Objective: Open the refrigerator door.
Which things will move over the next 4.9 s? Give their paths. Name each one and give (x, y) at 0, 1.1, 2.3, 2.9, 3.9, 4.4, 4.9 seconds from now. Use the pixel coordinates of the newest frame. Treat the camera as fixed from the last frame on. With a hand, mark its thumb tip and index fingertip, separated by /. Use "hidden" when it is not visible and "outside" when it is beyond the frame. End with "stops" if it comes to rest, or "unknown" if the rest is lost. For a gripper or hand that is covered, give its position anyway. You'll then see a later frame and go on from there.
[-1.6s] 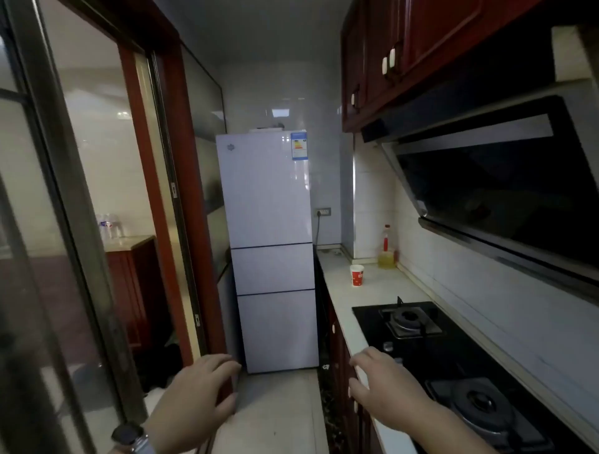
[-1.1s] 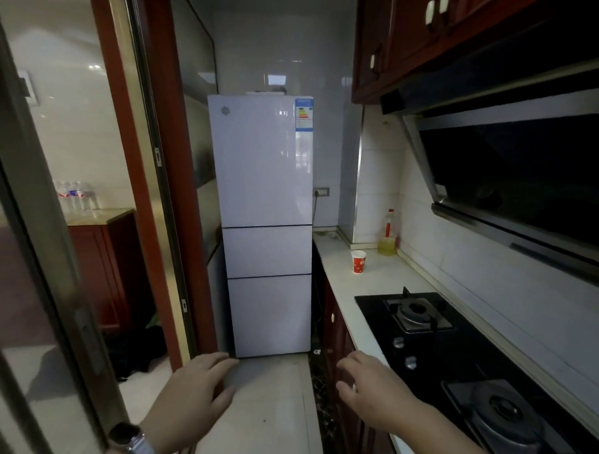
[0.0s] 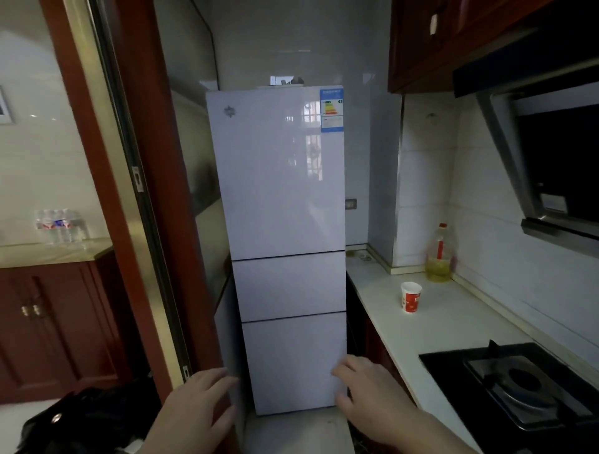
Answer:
white upper refrigerator door: (281, 175) (281, 175) (281, 175) (278, 160) (279, 166) (288, 173) (309, 183)
left hand: (236, 426)/(240, 407) (259, 286)/(261, 277) (235, 204)/(223, 204) (235, 201)/(229, 209) (231, 211)/(225, 207) (251, 213)/(239, 209) (292, 230)/(283, 216)
right hand: (334, 384)/(328, 366) (316, 273)/(315, 270) (257, 220)/(250, 208) (252, 212)/(244, 201) (258, 224)/(249, 208) (265, 236)/(254, 214) (305, 255)/(300, 229)

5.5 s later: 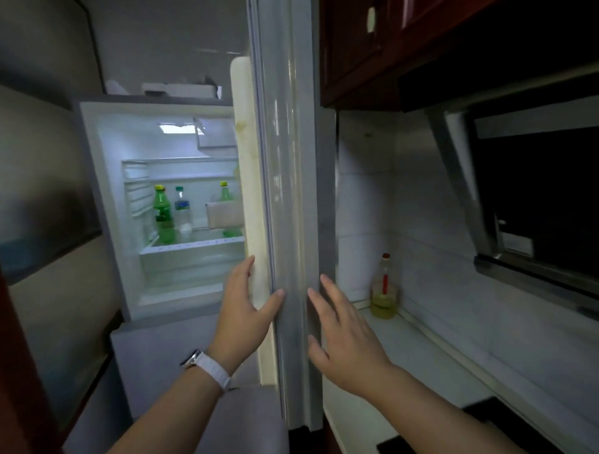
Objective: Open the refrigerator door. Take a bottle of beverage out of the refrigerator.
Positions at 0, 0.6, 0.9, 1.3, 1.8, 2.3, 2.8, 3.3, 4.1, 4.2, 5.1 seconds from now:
white upper refrigerator door: (281, 211) (312, 197) (318, 199) (318, 201) (320, 203) (331, 206) stops
left hand: (283, 290)/(253, 256) (358, 272)/(334, 231) (372, 266)/(353, 234) (377, 268)/(367, 235) (354, 280)/(354, 252) (244, 332)/(246, 317) (152, 339)/(158, 330) (127, 311)/(139, 304) (171, 263)/(173, 263) (180, 255)/(181, 254) (219, 216)/(218, 215)
right hand: (309, 336)/(312, 286) (359, 304)/(374, 262) (365, 296)/(389, 260) (376, 288)/(402, 256) (379, 294)/(396, 263) (289, 322)/(287, 315) (210, 323)/(215, 320) (184, 300)/(191, 299) (201, 264)/(209, 263) (205, 258)/(213, 258) (216, 225)/(220, 229)

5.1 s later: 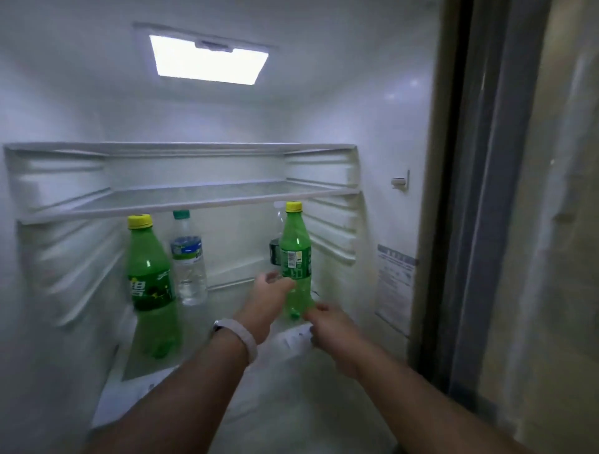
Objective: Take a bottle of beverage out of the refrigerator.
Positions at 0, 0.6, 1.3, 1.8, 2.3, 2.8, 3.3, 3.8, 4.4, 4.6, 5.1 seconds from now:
white upper refrigerator door: (538, 243) (538, 243) (538, 243) (538, 243) (538, 243) (538, 243) (538, 243) (538, 243) (538, 243) (538, 243) (504, 241)
green soda bottle with yellow cap: (296, 261) (305, 263) (306, 273) (323, 301) (347, 402) outside hidden hidden hidden hidden hidden
left hand: (293, 283)/(284, 275) (320, 281)/(308, 263) (330, 294)/(318, 270) (359, 333)/(346, 303) outside/(385, 416) unknown
right hand: (298, 312)/(299, 314) (306, 303)/(302, 301) (311, 322)/(307, 313) (337, 375)/(316, 351) outside unknown

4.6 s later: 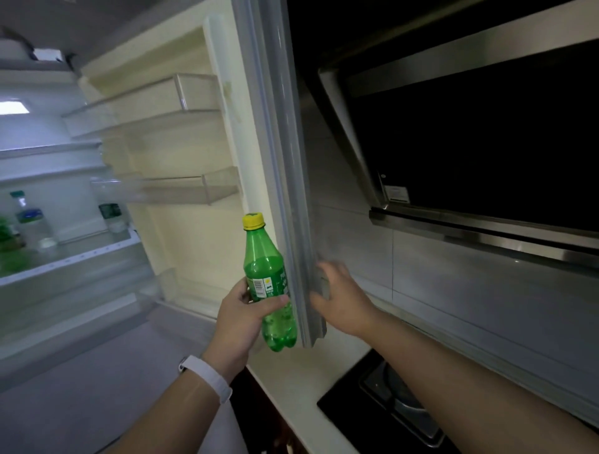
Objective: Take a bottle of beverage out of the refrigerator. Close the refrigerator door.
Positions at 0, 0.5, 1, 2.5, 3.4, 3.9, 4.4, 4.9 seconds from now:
white upper refrigerator door: (206, 178) (209, 179) (200, 186) (20, 255) (14, 224) (25, 203) stops
green soda bottle with yellow cap: (268, 284) (248, 297) (219, 301) outside outside outside outside outside
left hand: (290, 302)/(277, 280) (269, 318)/(258, 291) (238, 324)/(231, 293) outside outside outside outside outside
right hand: (308, 291)/(314, 261) (282, 271)/(290, 225) (271, 293)/(265, 249) outside outside (5, 353)/outside (3, 337)/outside (2, 328)/outside

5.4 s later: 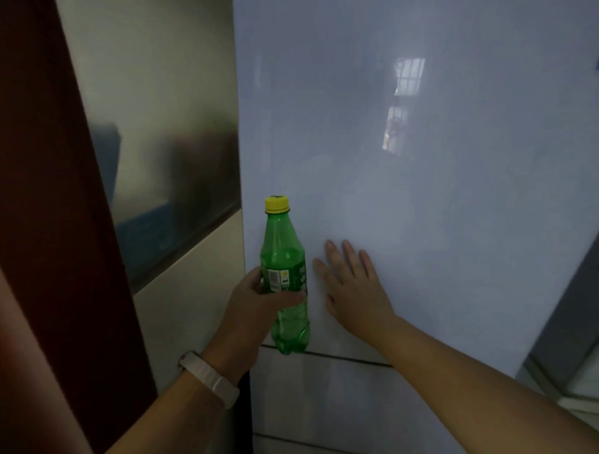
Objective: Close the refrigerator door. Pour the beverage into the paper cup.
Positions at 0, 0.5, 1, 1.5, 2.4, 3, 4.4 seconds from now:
green soda bottle with yellow cap: (285, 276) (345, 292) (539, 396) outside outside outside outside
left hand: (306, 301)/(294, 274) (362, 319)/(354, 290) (562, 439)/(552, 400) outside outside outside outside
right hand: (334, 296)/(322, 261) (354, 357)/(352, 325) outside/(514, 441) outside outside outside outside

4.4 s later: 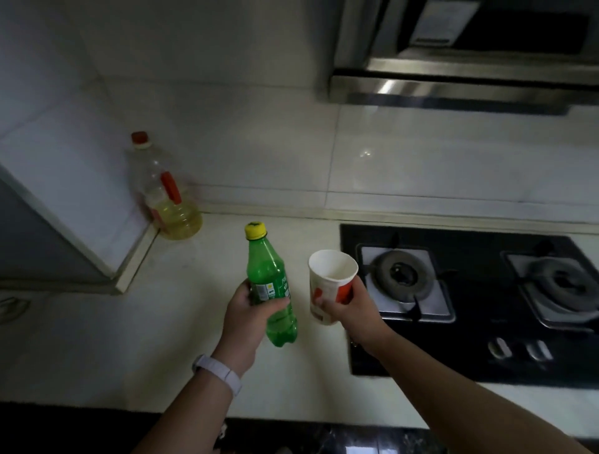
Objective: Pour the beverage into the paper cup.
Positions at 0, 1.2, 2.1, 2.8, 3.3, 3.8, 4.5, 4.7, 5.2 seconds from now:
green soda bottle with yellow cap: (270, 286) outside outside outside outside outside outside outside outside
red and white paper cup: (331, 286) outside outside outside outside outside outside outside outside
left hand: (289, 304)/(276, 283) outside outside outside outside outside outside outside outside
right hand: (317, 302)/(334, 274) outside outside outside outside outside outside outside outside

